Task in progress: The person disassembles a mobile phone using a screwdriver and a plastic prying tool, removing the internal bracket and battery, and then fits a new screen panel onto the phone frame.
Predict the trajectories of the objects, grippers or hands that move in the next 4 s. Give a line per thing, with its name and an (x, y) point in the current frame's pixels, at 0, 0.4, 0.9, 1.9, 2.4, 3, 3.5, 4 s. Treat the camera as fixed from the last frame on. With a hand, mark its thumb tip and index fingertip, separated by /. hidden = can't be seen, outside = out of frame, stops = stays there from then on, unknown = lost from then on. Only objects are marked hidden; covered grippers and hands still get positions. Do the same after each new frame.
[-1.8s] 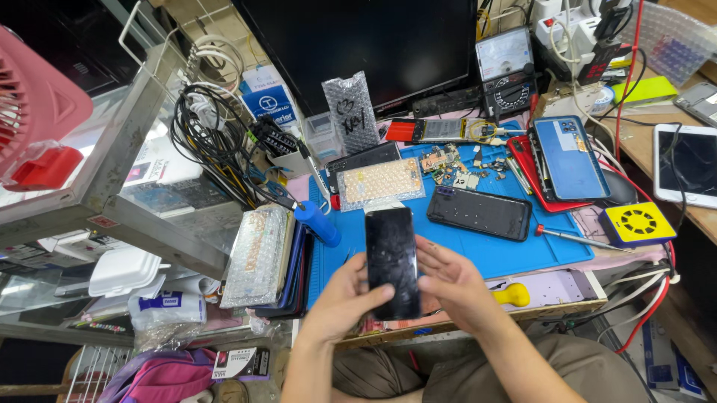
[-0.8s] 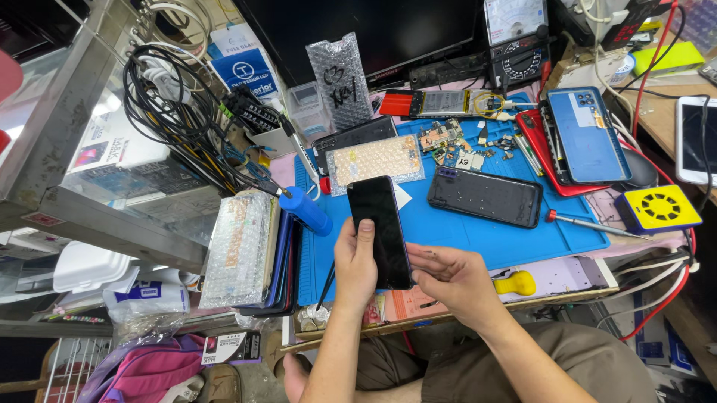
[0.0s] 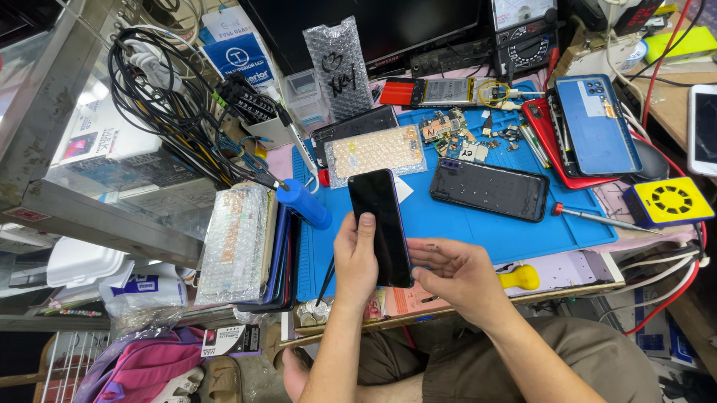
smartphone with black screen: (381, 228) (384, 229) (386, 230) (422, 238) (420, 239) (420, 261) (444, 254) (403, 267)
purple inner phone frame: hidden hidden hidden (430, 221) (431, 224) (436, 258) (464, 252) (403, 267)
left hand: (367, 216)/(380, 212) (372, 216)/(382, 214) (378, 218)/(387, 216) (386, 206)/(397, 229) (395, 201)/(395, 220) (415, 221)/(391, 242) (432, 212)/(415, 232) (398, 225)/(409, 256)
right hand: (416, 273)/(408, 241) (419, 269)/(410, 242) (415, 264)/(412, 231) (455, 238)/(457, 215) (452, 254)/(448, 228) (446, 290)/(428, 228) (503, 266)/(481, 219) (441, 293)/(431, 260)

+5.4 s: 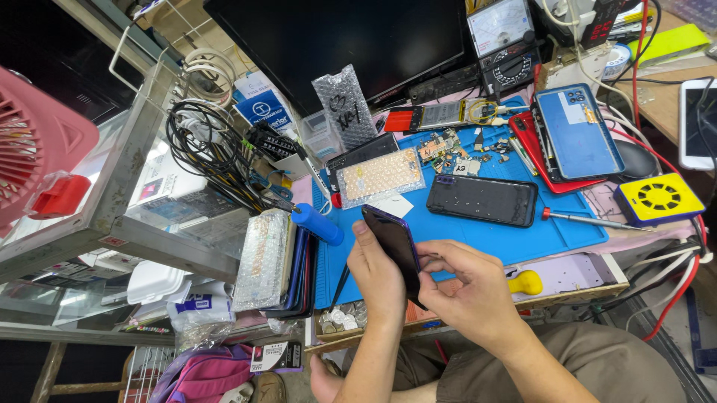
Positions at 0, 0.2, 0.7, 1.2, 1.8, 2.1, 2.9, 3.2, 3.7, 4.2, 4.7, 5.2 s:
smartphone with black screen: (394, 249) (408, 256) (418, 260) (408, 272) (410, 269) (417, 278) (374, 315) (380, 315) (387, 315) (409, 269) (413, 265) (422, 266)
purple inner phone frame: (410, 246) (418, 240) (423, 243) (419, 264) (423, 265) (436, 275) (376, 315) (383, 315) (388, 315) (428, 263) (433, 262) (421, 242)
left hand: (355, 226)/(394, 245) (369, 231)/(399, 252) (379, 238)/(404, 256) (378, 242)/(383, 262) (393, 233)/(386, 252) (409, 240)/(395, 257) (373, 254)/(383, 310) (378, 251)/(388, 308) (385, 253)/(392, 306) (385, 236)/(387, 248) (405, 233)/(387, 253) (418, 232)/(406, 244)
right hand: (421, 277)/(415, 245) (433, 268)/(429, 225) (448, 263)/(439, 239) (445, 295)/(428, 256) (434, 295)/(425, 248) (439, 293)/(422, 246) (449, 273)/(432, 258) (450, 270)/(434, 259) (445, 272)/(430, 262) (445, 275)/(431, 250) (443, 275)/(429, 229) (447, 269)/(436, 234)

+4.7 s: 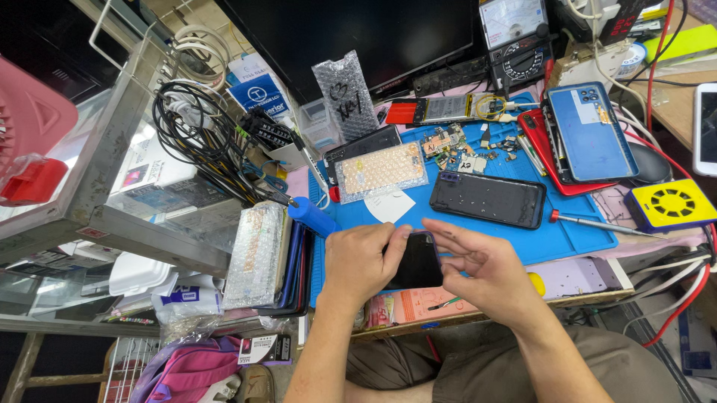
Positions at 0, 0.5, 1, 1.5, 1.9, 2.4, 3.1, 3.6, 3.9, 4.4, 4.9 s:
smartphone with black screen: (414, 262) (423, 262) (437, 258) (394, 203) (408, 217) (404, 218) (408, 226) (426, 237) (440, 246) (442, 246) (433, 262)
purple inner phone frame: (435, 259) (422, 239) (410, 220) (399, 202) (422, 218) (416, 218) (427, 227) (445, 238) (454, 258) (450, 261) (438, 265)
left hand: (407, 229)/(387, 249) (420, 227)/(407, 239) (448, 227)/(420, 223) (374, 183)/(362, 167) (397, 198)/(382, 180) (390, 199)/(380, 183) (397, 208)/(381, 187) (415, 219)/(397, 195) (429, 225)/(414, 199) (432, 227)/(420, 199) (430, 230)/(431, 211)
right hand: (445, 272)/(431, 225) (448, 267)/(437, 230) (464, 250)/(443, 228) (429, 260)/(425, 230) (428, 263)/(426, 214) (427, 265)/(421, 214) (430, 264)/(427, 216) (441, 254)/(441, 206) (459, 242)/(464, 195) (470, 227)/(470, 209) (476, 219)/(476, 197)

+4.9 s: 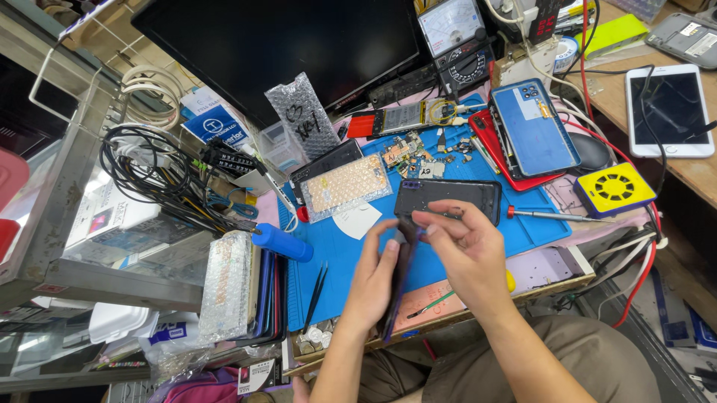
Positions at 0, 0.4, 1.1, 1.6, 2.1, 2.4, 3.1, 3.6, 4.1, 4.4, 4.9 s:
smartphone with black screen: (400, 274) (384, 298) (387, 331) (382, 340) (389, 348) (391, 357) (392, 357) (383, 349) (383, 340) (388, 334) (396, 338)
purple inner phone frame: (404, 276) (384, 298) (387, 331) (382, 340) (389, 348) (391, 357) (392, 357) (383, 349) (383, 340) (388, 334) (396, 338)
red-capped precision screwdriver: (552, 216) (552, 216) (552, 216) (552, 216) (552, 216) (552, 216) (552, 216) (541, 218) (510, 237) (446, 238) (405, 246)
left hand: (394, 242)/(394, 224) (383, 267)/(397, 300) (396, 296)/(414, 326) (373, 309)/(422, 317) (368, 309)/(416, 330) (385, 325)/(401, 345) (407, 322)/(401, 379) (370, 314)/(424, 310) (360, 307)/(411, 308) (331, 333)/(418, 312) (376, 313)/(410, 330)
right hand: (434, 228)/(432, 206) (437, 237)/(429, 213) (425, 272)/(418, 252) (414, 285)/(406, 266) (398, 303)/(381, 290) (398, 321)/(385, 319) (398, 321)/(395, 318) (532, 225)/(530, 203) (502, 249)/(494, 228) (425, 266)/(422, 248) (400, 257)/(412, 207)

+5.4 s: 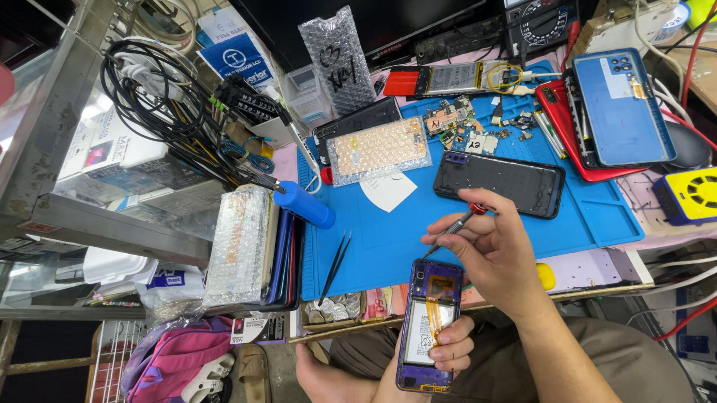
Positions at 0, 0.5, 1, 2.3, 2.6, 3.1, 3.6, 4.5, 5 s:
smartphone with black screen: (429, 326) (430, 325) (434, 327) (432, 326) (430, 325) (431, 326) (435, 326) (434, 327) (443, 328)
purple inner phone frame: (429, 326) (430, 325) (434, 327) (432, 326) (430, 325) (431, 326) (435, 326) (434, 327) (443, 328)
red-capped precision screwdriver: (454, 228) (450, 243) (471, 265) (484, 268) (482, 265) (482, 266) (488, 263) (543, 220) (596, 196)
left hand: (427, 303)/(443, 324) (424, 306)/(444, 318) (421, 302)/(456, 317) (433, 290)/(449, 316) (429, 290)/(446, 316) (432, 293)/(458, 304) (418, 294)/(459, 313) (416, 297)/(471, 298) (444, 298)/(489, 289)
right hand: (448, 240)/(462, 196) (437, 255)/(450, 225) (452, 269)/(454, 259) (479, 277)/(470, 251) (483, 279)/(467, 250) (484, 286)/(472, 260) (483, 284)/(480, 250) (577, 232)/(579, 214) (612, 206)/(619, 190)

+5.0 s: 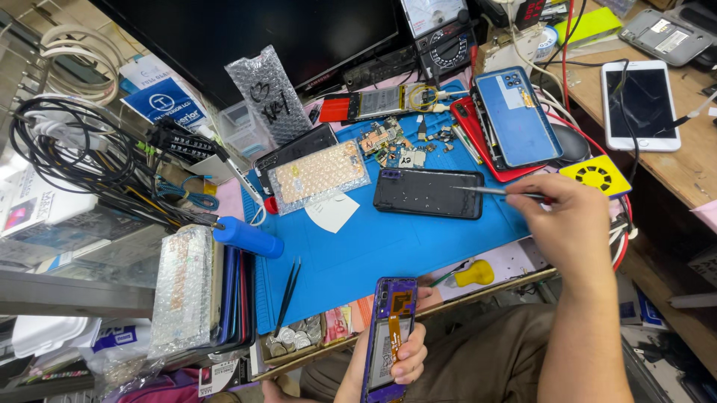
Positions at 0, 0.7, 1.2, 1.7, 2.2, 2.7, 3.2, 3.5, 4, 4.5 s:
smartphone with black screen: (389, 339) (345, 282) (360, 247) (322, 224) (365, 228) (365, 228) (381, 241) (377, 236) (337, 230) (313, 237)
purple inner phone frame: (389, 339) (347, 282) (362, 246) (327, 221) (385, 230) (387, 229) (395, 252) (388, 244) (356, 224) (354, 219)
left hand: (386, 311)/(426, 294) (331, 243)/(365, 230) (342, 220)/(365, 213) (291, 211)/(307, 205) (346, 206)/(343, 194) (348, 207)/(341, 194) (364, 219)/(355, 200) (366, 209)/(360, 191) (342, 212)/(333, 182) (285, 218)/(329, 197)
right hand: (512, 202)/(514, 187) (504, 211)/(500, 192) (462, 229)/(464, 202) (371, 269)/(351, 231) (391, 239)/(385, 206) (388, 240)/(386, 202) (411, 218)/(403, 199) (413, 220)/(402, 191) (378, 244)/(371, 216) (376, 250)/(367, 225)

